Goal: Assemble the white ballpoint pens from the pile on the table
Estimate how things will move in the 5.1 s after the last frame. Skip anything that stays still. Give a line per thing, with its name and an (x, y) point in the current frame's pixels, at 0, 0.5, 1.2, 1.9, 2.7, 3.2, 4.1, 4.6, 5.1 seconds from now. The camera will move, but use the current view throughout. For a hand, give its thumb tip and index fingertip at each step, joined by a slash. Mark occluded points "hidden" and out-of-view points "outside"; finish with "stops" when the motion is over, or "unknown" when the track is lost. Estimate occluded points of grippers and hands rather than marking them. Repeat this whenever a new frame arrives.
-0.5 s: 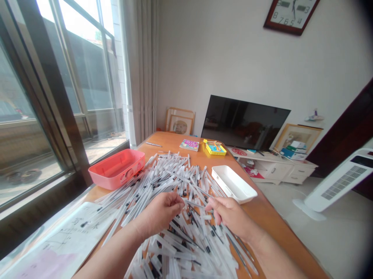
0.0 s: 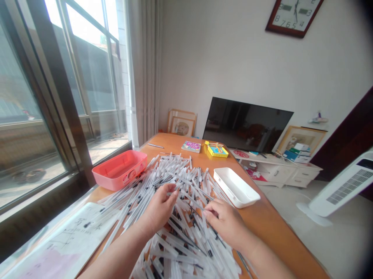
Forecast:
translucent white pen barrel: hidden (190, 207) (192, 209) (192, 208) (185, 198) (185, 198) (186, 198) (183, 197) (179, 193)
left hand: (179, 192)/(179, 188) (188, 195)/(187, 206) (190, 197)/(188, 209) (198, 207)/(199, 215) (181, 188)/(184, 195) (181, 187)/(183, 196) (182, 188)/(183, 198) (179, 187)/(178, 197) (172, 182)/(173, 189)
right hand: (206, 212)/(208, 219) (204, 212)/(199, 230) (205, 212)/(201, 231) (205, 209)/(207, 224) (201, 212)/(203, 222) (201, 214)/(202, 221) (200, 215)/(202, 219) (203, 217)/(205, 220) (205, 217)/(204, 223)

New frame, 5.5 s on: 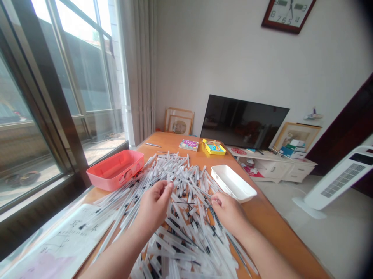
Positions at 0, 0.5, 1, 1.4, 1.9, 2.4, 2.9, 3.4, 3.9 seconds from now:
translucent white ballpoint pen: hidden hidden (192, 201) (193, 196) (188, 197) (190, 197) (175, 197) (192, 195) (195, 203)
left hand: (176, 188)/(174, 193) (192, 221)/(196, 214) (183, 194)/(182, 189) (175, 186)/(178, 190) (172, 184)/(171, 197) (184, 191)/(188, 190) (170, 181)/(168, 192) (186, 199)/(190, 192) (185, 208)/(192, 201)
right hand: (215, 201)/(212, 204) (212, 201)/(210, 199) (203, 209)/(204, 212) (211, 193)/(204, 209) (205, 206)/(205, 214) (205, 202)/(202, 217) (201, 214)/(200, 217) (210, 200)/(206, 211) (205, 204)/(208, 217)

